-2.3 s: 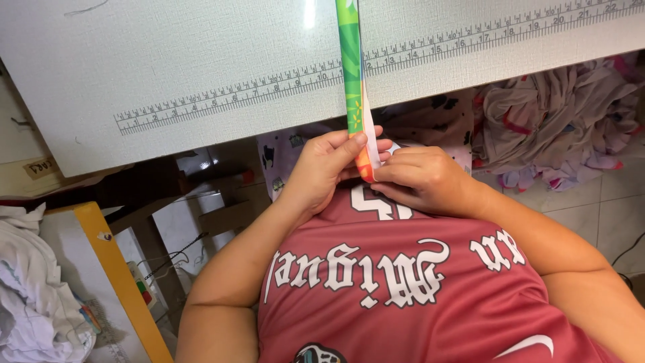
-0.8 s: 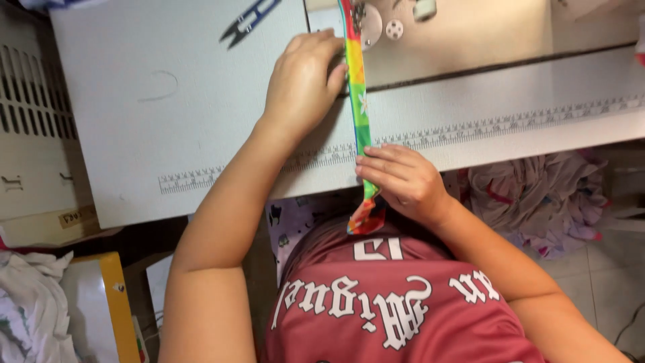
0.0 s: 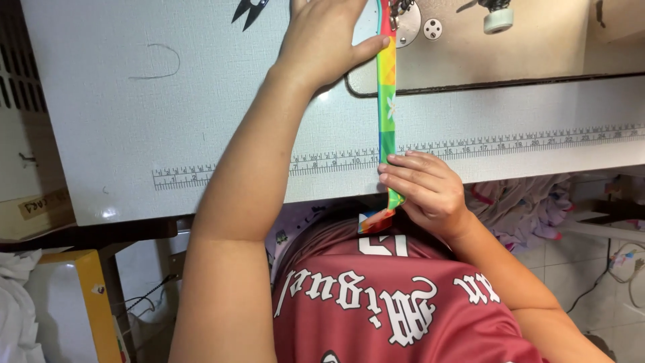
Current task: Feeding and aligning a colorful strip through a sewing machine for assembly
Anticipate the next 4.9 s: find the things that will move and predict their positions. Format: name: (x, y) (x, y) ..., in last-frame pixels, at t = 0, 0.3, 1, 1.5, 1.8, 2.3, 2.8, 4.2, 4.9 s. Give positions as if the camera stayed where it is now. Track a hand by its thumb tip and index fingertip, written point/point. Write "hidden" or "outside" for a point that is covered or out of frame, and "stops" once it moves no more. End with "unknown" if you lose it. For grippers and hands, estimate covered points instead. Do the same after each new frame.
colorful patterned fabric strip: (388, 107) (388, 107) (391, 103) (400, 101) (409, 96) (413, 95) (412, 98) (421, 107) (421, 108)
right hand: (403, 184)/(383, 179) (402, 183)/(380, 177) (404, 180)/(384, 175) (420, 185)/(398, 176) (425, 192)/(404, 181) (431, 206)/(404, 179) (435, 198)/(410, 181) (438, 193)/(419, 181) (443, 197)/(420, 181)

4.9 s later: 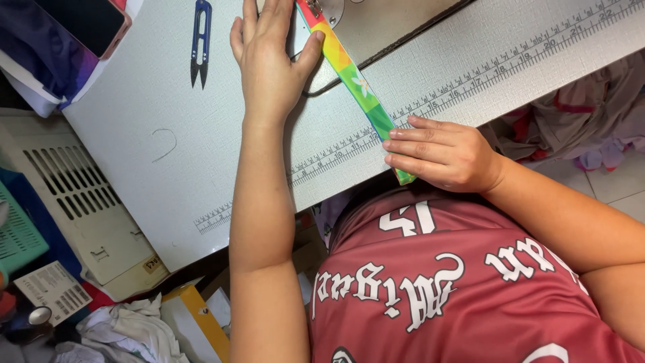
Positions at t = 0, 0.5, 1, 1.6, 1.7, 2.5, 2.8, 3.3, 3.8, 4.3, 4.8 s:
colorful patterned fabric strip: (361, 87) (357, 80) (357, 82) (356, 81) (357, 81) (356, 80) (356, 80) (357, 80) (358, 82) (345, 83) (344, 84)
left hand: (318, 36)/outside (310, 27)/outside (307, 26)/outside (310, 29)/outside (310, 28)/outside (310, 30)/outside (310, 29)/outside (309, 28)/outside (311, 26)/outside (311, 25)/outside (307, 20)/outside
right hand: (412, 169)/(387, 160) (413, 163)/(386, 156) (409, 161)/(384, 155) (410, 161)/(385, 155) (411, 160)/(385, 155) (409, 162)/(385, 155) (410, 162)/(385, 155) (410, 162)/(385, 155) (409, 163)/(385, 155) (395, 163)/(375, 156) (397, 162)/(376, 156)

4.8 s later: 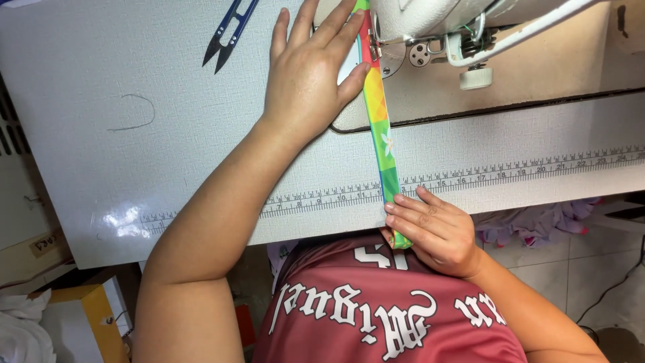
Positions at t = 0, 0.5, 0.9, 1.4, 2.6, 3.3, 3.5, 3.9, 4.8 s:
colorful patterned fabric strip: (384, 142) (384, 143) (383, 142) (383, 141) (384, 141) (383, 147) (383, 147) (404, 146) (404, 147)
left hand: (368, 64)/(362, 14) (367, 64)/(362, 13) (368, 65)/(363, 14) (365, 62)/(363, 13) (355, 53)/(354, 3) (344, 56)/outside (344, 64)/(356, 5) (351, 60)/(341, 46) (349, 62)/(338, 45)
right hand: (409, 234)/(388, 219) (411, 235)/(388, 220) (408, 235)/(387, 220) (409, 235)/(387, 220) (395, 233)/(386, 223) (396, 233)/(386, 223) (394, 241)/(387, 224) (407, 232)/(403, 226) (413, 235)/(401, 226)

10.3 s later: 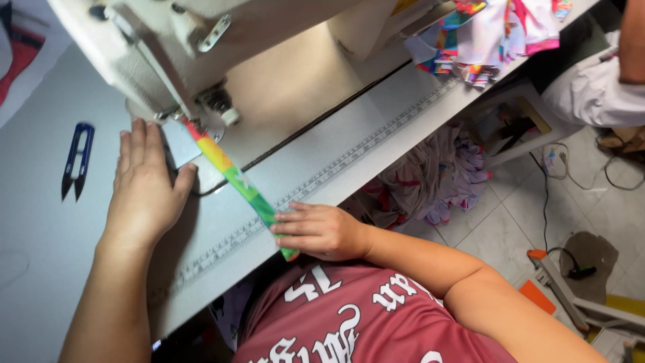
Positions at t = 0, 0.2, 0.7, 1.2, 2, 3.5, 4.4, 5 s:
colorful patterned fabric strip: (243, 186) (229, 190) stops
left hand: (189, 167)/(152, 126) (206, 217)/(177, 174) (279, 259)/(269, 228) (266, 232)/(240, 200) (269, 231)/(244, 198) (280, 246)/(271, 222) (268, 242)/(260, 222) unknown
right hand: (297, 249)/(276, 242) (310, 258)/(291, 254) (289, 263)/(289, 241) (297, 275)/(299, 277) (289, 224)/(283, 217) (257, 202)/(235, 199) stops

